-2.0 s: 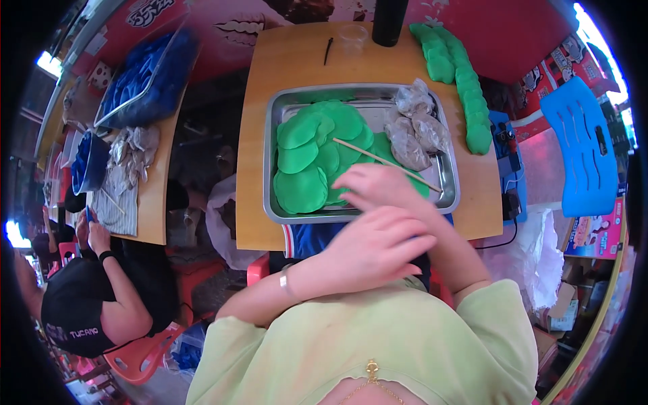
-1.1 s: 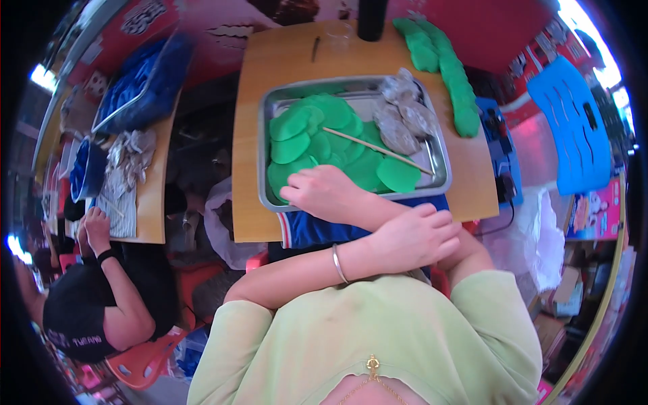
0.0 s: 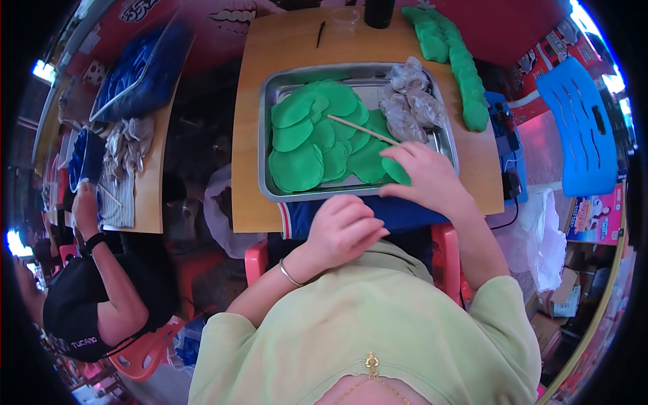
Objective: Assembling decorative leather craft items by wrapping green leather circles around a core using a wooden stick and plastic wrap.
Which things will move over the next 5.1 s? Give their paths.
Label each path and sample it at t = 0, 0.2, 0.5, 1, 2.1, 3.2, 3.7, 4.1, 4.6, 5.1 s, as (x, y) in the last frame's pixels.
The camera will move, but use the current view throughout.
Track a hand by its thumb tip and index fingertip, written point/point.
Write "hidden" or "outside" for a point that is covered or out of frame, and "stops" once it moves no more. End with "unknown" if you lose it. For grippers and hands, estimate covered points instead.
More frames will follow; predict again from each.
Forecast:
green fabric circle: (396, 169) (396, 169) (391, 171) (354, 182) (318, 183) (314, 174) (304, 157) (307, 165) (304, 141) (318, 152)
left hand: (385, 229)/(382, 221) (363, 210)/(360, 203) (365, 205)/(362, 190) (359, 180)/(358, 174) (361, 176)/(353, 172) (357, 166)/(348, 166) (348, 156)/(339, 149) (361, 154)/(354, 149) (336, 145)/(323, 137) (323, 152)/(322, 142)
right hand: (390, 182)/(391, 154) (410, 193)/(409, 168) (411, 192)/(408, 179) (385, 181)/(384, 159) (367, 170)/(369, 162) (364, 153)/(361, 144) (365, 151)/(364, 143) (370, 142)/(368, 128) (350, 146)/(352, 130) (347, 157)/(345, 137)

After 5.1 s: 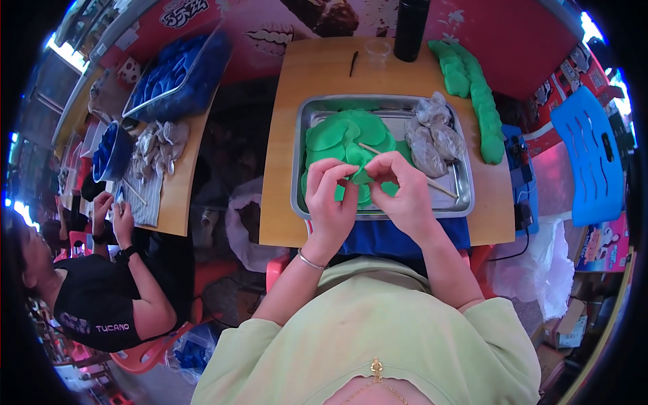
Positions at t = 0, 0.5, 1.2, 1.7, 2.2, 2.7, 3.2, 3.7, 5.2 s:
green fabric circle: (359, 174) (363, 165) (361, 166) (369, 167) (375, 167) (377, 165) (378, 176) (374, 182) (382, 166)
left hand: (354, 176)/(355, 167) (364, 171)/(354, 158) (360, 164)/(359, 161) (367, 170)/(366, 168) (372, 174)/(372, 174) (378, 175)/(376, 170) (387, 182)/(382, 174) (384, 180)/(378, 169) (382, 171)/(380, 168)
right hand: (375, 182)/(375, 164) (382, 169)/(383, 150) (379, 174)/(379, 150) (387, 171)/(386, 152) (389, 166)/(390, 149) (393, 166)/(394, 154) (393, 170)/(394, 160) (392, 172)/(392, 159) (397, 172)/(401, 157)

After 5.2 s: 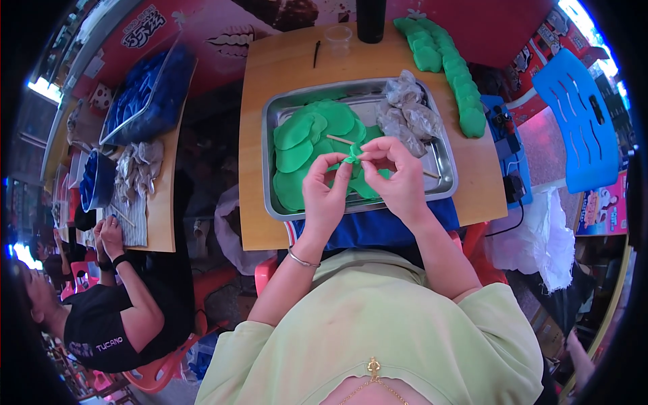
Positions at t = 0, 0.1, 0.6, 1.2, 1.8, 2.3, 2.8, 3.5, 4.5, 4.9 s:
green fabric circle: (352, 156) (357, 156) (347, 164) (357, 163) (357, 175) (355, 175) (348, 170) (346, 171) (338, 172) (341, 174)
left hand: (354, 162)/(351, 159) (355, 163)/(352, 160) (347, 167)/(339, 171) (352, 164)/(351, 158) (354, 166)/(360, 167) (341, 165)/(354, 163) (324, 168)/(339, 168) (301, 177)/(340, 160) (326, 176)/(330, 179) (317, 169)/(330, 176)
right hand: (370, 161)/(371, 144) (372, 160)/(373, 148) (362, 169)/(364, 158) (372, 168)/(366, 151) (369, 162)/(370, 152) (368, 166)/(372, 150) (362, 170)/(366, 158) (358, 158)/(351, 141) (346, 148)/(352, 160) (345, 147)/(356, 159)

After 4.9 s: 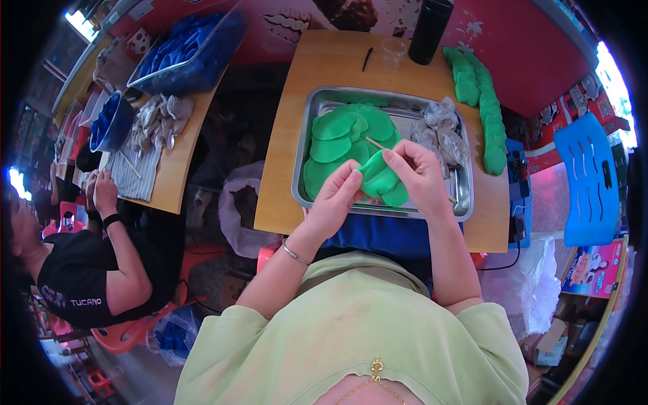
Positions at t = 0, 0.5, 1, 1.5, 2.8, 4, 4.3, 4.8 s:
green fabric circle: (378, 175) (378, 170) (378, 170) (384, 175) (381, 183) (394, 168) (323, 224) (382, 182)
left hand: (356, 165)/(366, 175) (372, 180)/(364, 174) (371, 175)/(364, 173) (374, 179)/(370, 178) (373, 184)/(372, 178) (394, 187)/(425, 198) (420, 215)/(457, 233) (318, 173)/(377, 171)
right hand: (388, 151)/(394, 165) (391, 145)/(398, 160) (392, 143)/(398, 159) (391, 144)/(397, 158) (396, 167)/(398, 171) (393, 194)/(401, 184) (345, 243)/(343, 217) (391, 197)/(407, 188)

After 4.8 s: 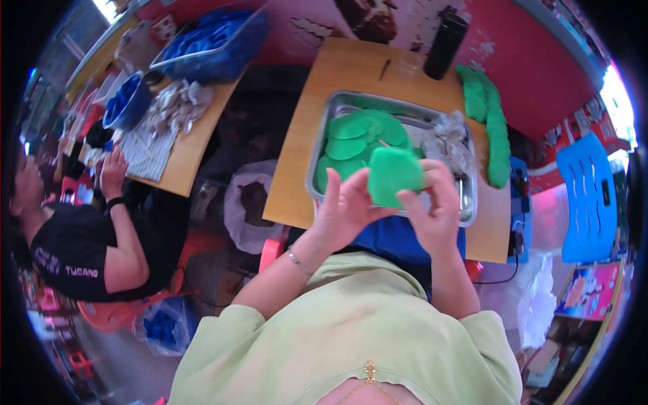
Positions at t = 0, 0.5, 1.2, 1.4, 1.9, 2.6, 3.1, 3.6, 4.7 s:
green fabric circle: (395, 177) (367, 186) (357, 178) (358, 189) (356, 191) (358, 195) (362, 188) (364, 181) (347, 178)
wooden stick: hidden (407, 164) (398, 193) (395, 194) (391, 203) (394, 201) (394, 206) (395, 202) (386, 200)
left hand: (335, 165)/(390, 168) (348, 168)/(358, 168) (341, 165)/(347, 160) (353, 175)/(358, 170) (357, 181)/(358, 180) (359, 191)/(363, 185) (344, 179)/(365, 173) (346, 175)/(368, 162) (310, 173)/(345, 147)
right hand: (403, 191)/(418, 184) (435, 184)/(433, 172) (425, 202)/(421, 189) (418, 202)/(413, 189) (408, 209)/(401, 196) (403, 208)/(396, 196) (399, 212)/(391, 206) (400, 210)/(395, 198) (395, 209)/(387, 201)

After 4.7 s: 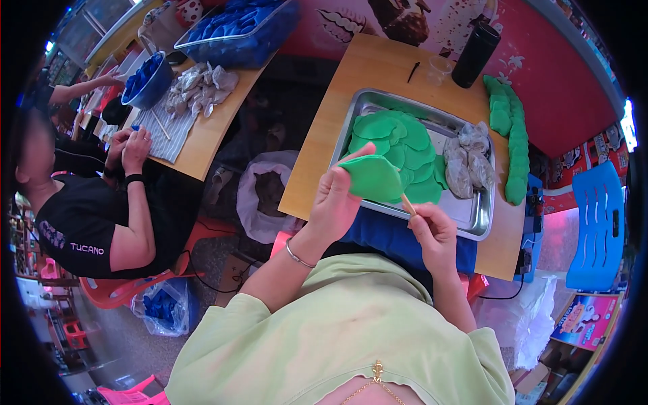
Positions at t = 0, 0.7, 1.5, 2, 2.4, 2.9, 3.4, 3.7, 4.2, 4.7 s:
green fabric circle: (374, 178) (384, 175) (382, 197) (380, 189) (373, 176) (372, 170) (376, 176) (383, 174) stops
wooden stick: (408, 205) (397, 202) (405, 218) (408, 211) (407, 197) (440, 182) (447, 200) stops
clear plastic bag of brown filling: (458, 170) (458, 170) (458, 170) (458, 170) (458, 170) (458, 170) (458, 170) (468, 164) (435, 177) (429, 183)
left hand: (336, 169)/(374, 147) (357, 152)/(392, 153) (361, 166)/(396, 149) (364, 177)/(390, 176) (341, 154)/(372, 147) (365, 152)/(374, 143) (384, 164)/(386, 140) (413, 175)/(415, 151) (424, 157)/(433, 158) (398, 169)/(415, 173)
right hand: (415, 214)/(408, 205) (428, 204)/(425, 191) (413, 226)/(409, 218) (416, 225)/(407, 219) (420, 224)/(409, 219) (466, 202)/(466, 192) (464, 179)/(471, 169) (474, 171)/(472, 161) (461, 156)/(445, 148) (444, 152)/(444, 147)

